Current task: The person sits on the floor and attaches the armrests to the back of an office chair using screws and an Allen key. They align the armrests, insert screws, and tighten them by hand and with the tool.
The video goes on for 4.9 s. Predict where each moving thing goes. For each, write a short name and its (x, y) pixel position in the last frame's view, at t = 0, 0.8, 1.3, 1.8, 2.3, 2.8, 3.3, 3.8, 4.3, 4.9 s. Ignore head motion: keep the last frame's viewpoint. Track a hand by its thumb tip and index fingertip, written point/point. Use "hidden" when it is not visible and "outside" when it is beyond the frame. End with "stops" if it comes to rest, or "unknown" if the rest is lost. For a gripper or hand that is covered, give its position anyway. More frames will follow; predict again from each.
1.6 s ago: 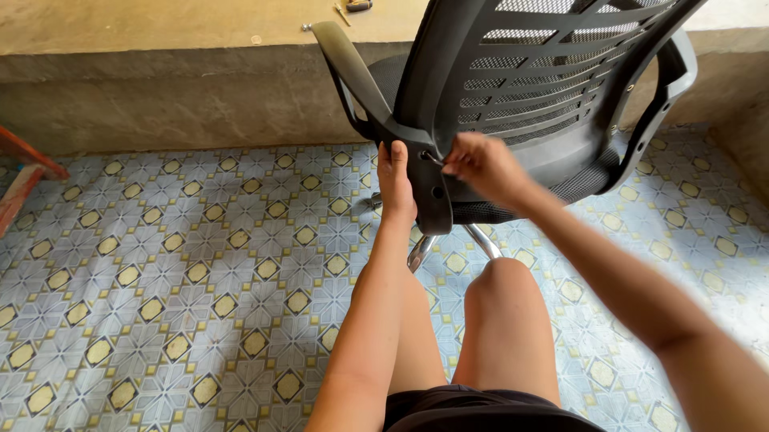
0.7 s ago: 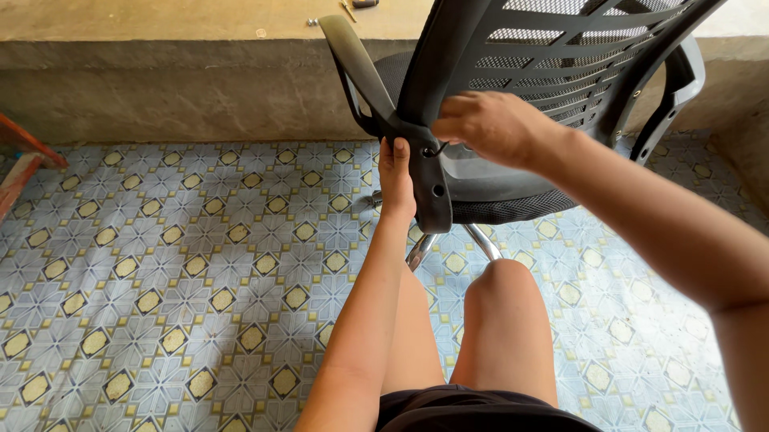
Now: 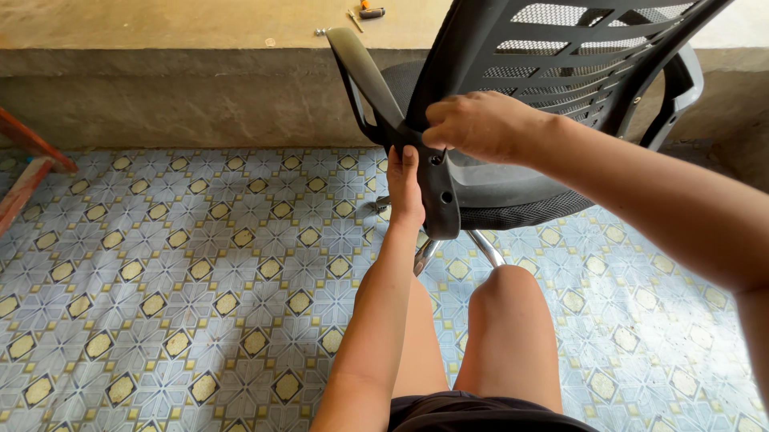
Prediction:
black Allen key: (443, 156) (447, 166) (453, 169) (456, 162) (456, 160) (467, 148) (460, 147) (454, 163) (453, 156) (449, 147)
left hand: (407, 149)/(414, 139) (408, 144)/(411, 137) (409, 149)/(372, 133) (428, 164)/(429, 109) (421, 162)/(397, 126) (430, 160)/(398, 126) (434, 150)/(404, 112) (437, 120)/(411, 100) (438, 117)/(411, 98) (438, 120)/(419, 105)
right hand: (452, 145)/(448, 144) (463, 171)/(466, 168) (463, 171)/(466, 167) (464, 169)/(467, 164) (463, 170)/(468, 164) (469, 160)/(476, 156) (470, 156)/(469, 150) (464, 159)/(463, 155) (464, 151)/(465, 149) (460, 130)/(441, 126)

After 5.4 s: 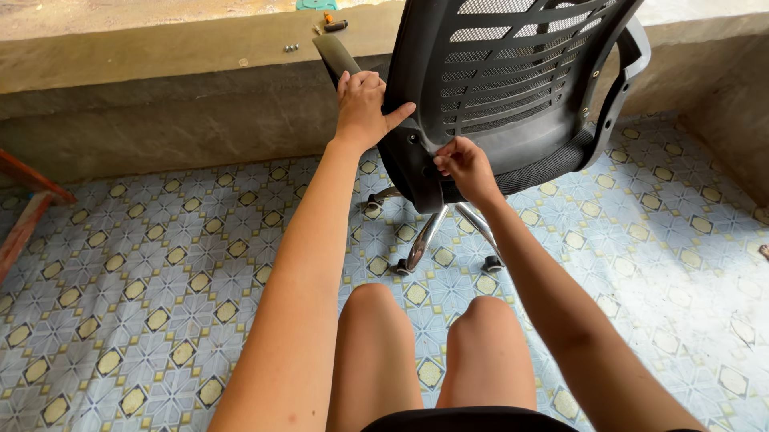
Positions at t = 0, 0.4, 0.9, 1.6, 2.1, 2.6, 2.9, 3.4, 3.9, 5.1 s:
black Allen key: (427, 150) (432, 138) (426, 134) (427, 131) (426, 132) (425, 132) (427, 132) (431, 138) (430, 135) (430, 148)
right hand: (437, 157)/(440, 155) (436, 135)/(438, 131) (430, 120)/(424, 121) (435, 119)/(431, 122) (434, 123)/(431, 125) (431, 120)/(430, 123) (427, 119)/(428, 122) (439, 137)/(437, 132) (438, 128)/(438, 125) (439, 156)/(441, 152)

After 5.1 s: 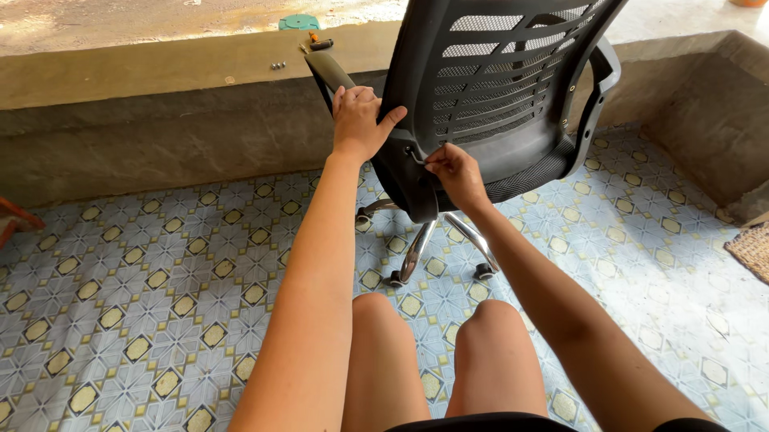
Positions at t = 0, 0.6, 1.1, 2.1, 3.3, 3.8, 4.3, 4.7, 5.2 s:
black Allen key: (419, 160) (423, 145) (416, 143) (419, 150) (416, 153) (414, 146) (400, 142) (416, 153) (417, 147)
right hand: (428, 167)/(430, 163) (429, 141)/(431, 139) (418, 132)/(419, 133) (428, 138)/(430, 128) (433, 150)/(430, 149) (421, 137)/(426, 132) (404, 137)/(398, 124) (432, 148)/(432, 145) (428, 138)/(432, 132)

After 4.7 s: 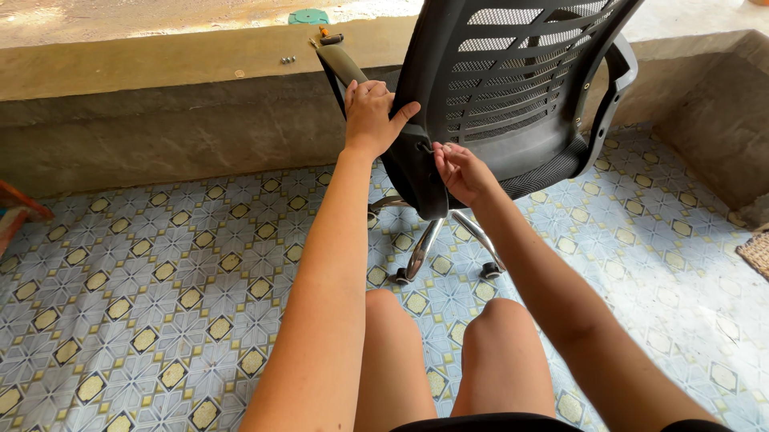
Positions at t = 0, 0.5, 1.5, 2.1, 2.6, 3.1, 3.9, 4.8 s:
right hand: (445, 145)/(445, 142) (442, 135)/(447, 129) (433, 128)/(438, 123) (447, 133)/(453, 130) (417, 143)/(414, 138) (446, 146)/(443, 146) (438, 135)/(443, 130) (441, 133)/(446, 130)

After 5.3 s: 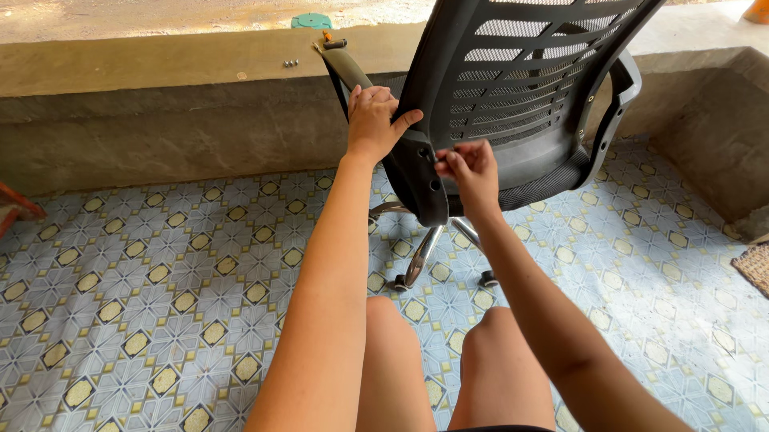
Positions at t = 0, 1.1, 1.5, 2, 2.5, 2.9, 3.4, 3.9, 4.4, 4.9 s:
right hand: (453, 152)/(459, 149) (444, 147)/(443, 145) (449, 145)/(455, 142) (427, 139)/(431, 133) (446, 139)/(451, 135) (453, 146)/(459, 144) (431, 141)/(434, 134) (444, 147)/(443, 146) (447, 142)/(452, 138) (420, 146)/(420, 133)

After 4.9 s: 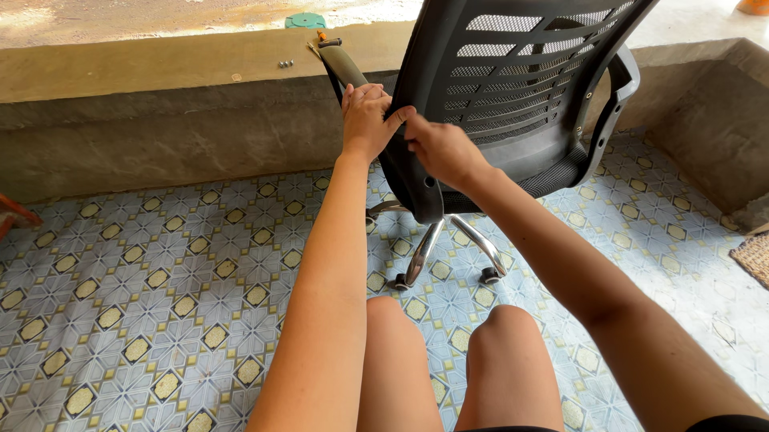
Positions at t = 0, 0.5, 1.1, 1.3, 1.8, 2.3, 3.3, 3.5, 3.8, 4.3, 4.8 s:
right hand: (414, 144)/(414, 131) (440, 147)/(438, 146) (425, 138)/(431, 131) (413, 144)/(416, 136) (441, 151)/(439, 149) (434, 140)/(439, 136) (444, 154)/(442, 150) (447, 145)/(453, 142) (430, 141)/(436, 137) (421, 155)/(421, 149) (435, 139)/(439, 134)

